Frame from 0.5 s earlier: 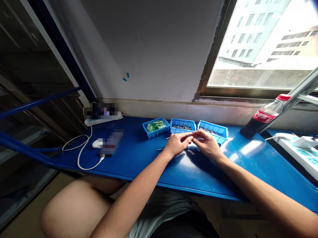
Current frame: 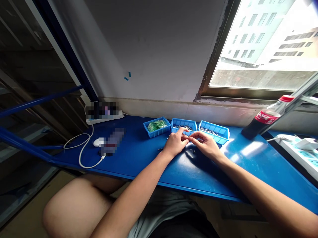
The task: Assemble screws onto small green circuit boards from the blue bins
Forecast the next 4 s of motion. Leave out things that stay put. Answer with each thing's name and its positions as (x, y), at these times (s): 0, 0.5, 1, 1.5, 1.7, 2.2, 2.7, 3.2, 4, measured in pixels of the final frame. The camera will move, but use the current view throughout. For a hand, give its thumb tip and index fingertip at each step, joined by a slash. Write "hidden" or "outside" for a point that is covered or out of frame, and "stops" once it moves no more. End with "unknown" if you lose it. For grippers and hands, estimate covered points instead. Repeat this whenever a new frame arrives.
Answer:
left hand: (189, 141)/(190, 132) (189, 140)/(192, 130) (190, 136)/(188, 127) (192, 137)/(190, 136) (190, 136)/(186, 135) (193, 136)/(192, 135) (193, 137)/(193, 135) (193, 137)/(187, 137) (191, 139)/(193, 138)
right hand: (190, 138)/(190, 139) (192, 138)/(193, 140) (190, 139)/(189, 141) (190, 139)/(189, 139) (190, 140)/(188, 139) (192, 139)/(188, 139) (192, 137)/(193, 139) (188, 141)/(189, 140) (200, 129)/(197, 130)

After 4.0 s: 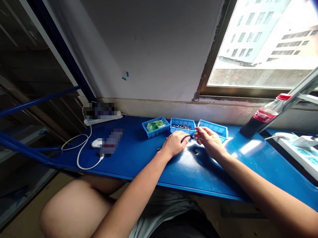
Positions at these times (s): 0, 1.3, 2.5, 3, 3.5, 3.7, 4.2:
left hand: (190, 139)/(192, 137) (186, 142)/(189, 145) (190, 138)/(192, 132) (188, 137)/(191, 135) (187, 141)/(190, 140) (189, 139)/(191, 133) (187, 136)/(188, 135)
right hand: (199, 129)/(195, 129) (200, 127)/(195, 132) (192, 135)/(193, 135) (191, 137)/(191, 137) (191, 137)/(191, 137) (192, 136)/(193, 136) (189, 140)/(189, 139)

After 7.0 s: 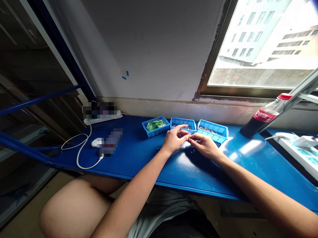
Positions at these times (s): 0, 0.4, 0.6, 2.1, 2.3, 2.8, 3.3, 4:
left hand: (189, 136)/(189, 127) (190, 137)/(188, 136) (189, 136)/(185, 136) (189, 143)/(191, 139) (184, 142)/(189, 142) (182, 138)/(189, 137) (187, 136)/(191, 126) (190, 138)/(194, 132)
right hand: (189, 140)/(187, 141) (188, 139)/(187, 139) (188, 140)/(186, 139) (202, 127)/(197, 129) (201, 127)/(196, 131) (196, 131)/(193, 134) (190, 136)/(190, 136) (191, 139)/(191, 137)

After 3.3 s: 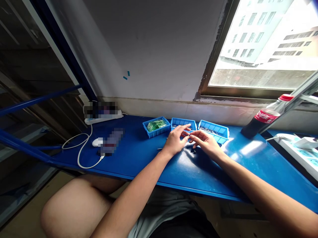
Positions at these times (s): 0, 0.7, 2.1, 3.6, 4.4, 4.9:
left hand: (188, 137)/(192, 126) (191, 139)/(195, 133) (190, 138)/(191, 134) (189, 138)/(190, 138) (188, 140)/(192, 138) (189, 138)/(189, 135)

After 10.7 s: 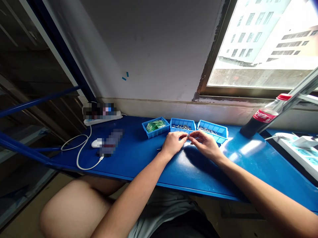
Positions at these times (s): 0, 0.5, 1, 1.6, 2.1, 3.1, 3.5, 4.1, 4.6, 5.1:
left hand: (187, 138)/(190, 136) (188, 137)/(189, 130) (188, 136)/(188, 126) (188, 131)/(182, 125) (183, 126)/(183, 124) (178, 124)/(180, 124) (181, 126)/(183, 127) (190, 137)/(192, 133) (188, 138)/(192, 136) (187, 138)/(190, 135)
right hand: (190, 139)/(190, 137) (191, 137)/(193, 133) (193, 136)/(193, 132) (191, 136)/(191, 133) (191, 136)/(190, 134) (180, 153)/(173, 149) (185, 145)/(178, 145) (191, 138)/(191, 136) stops

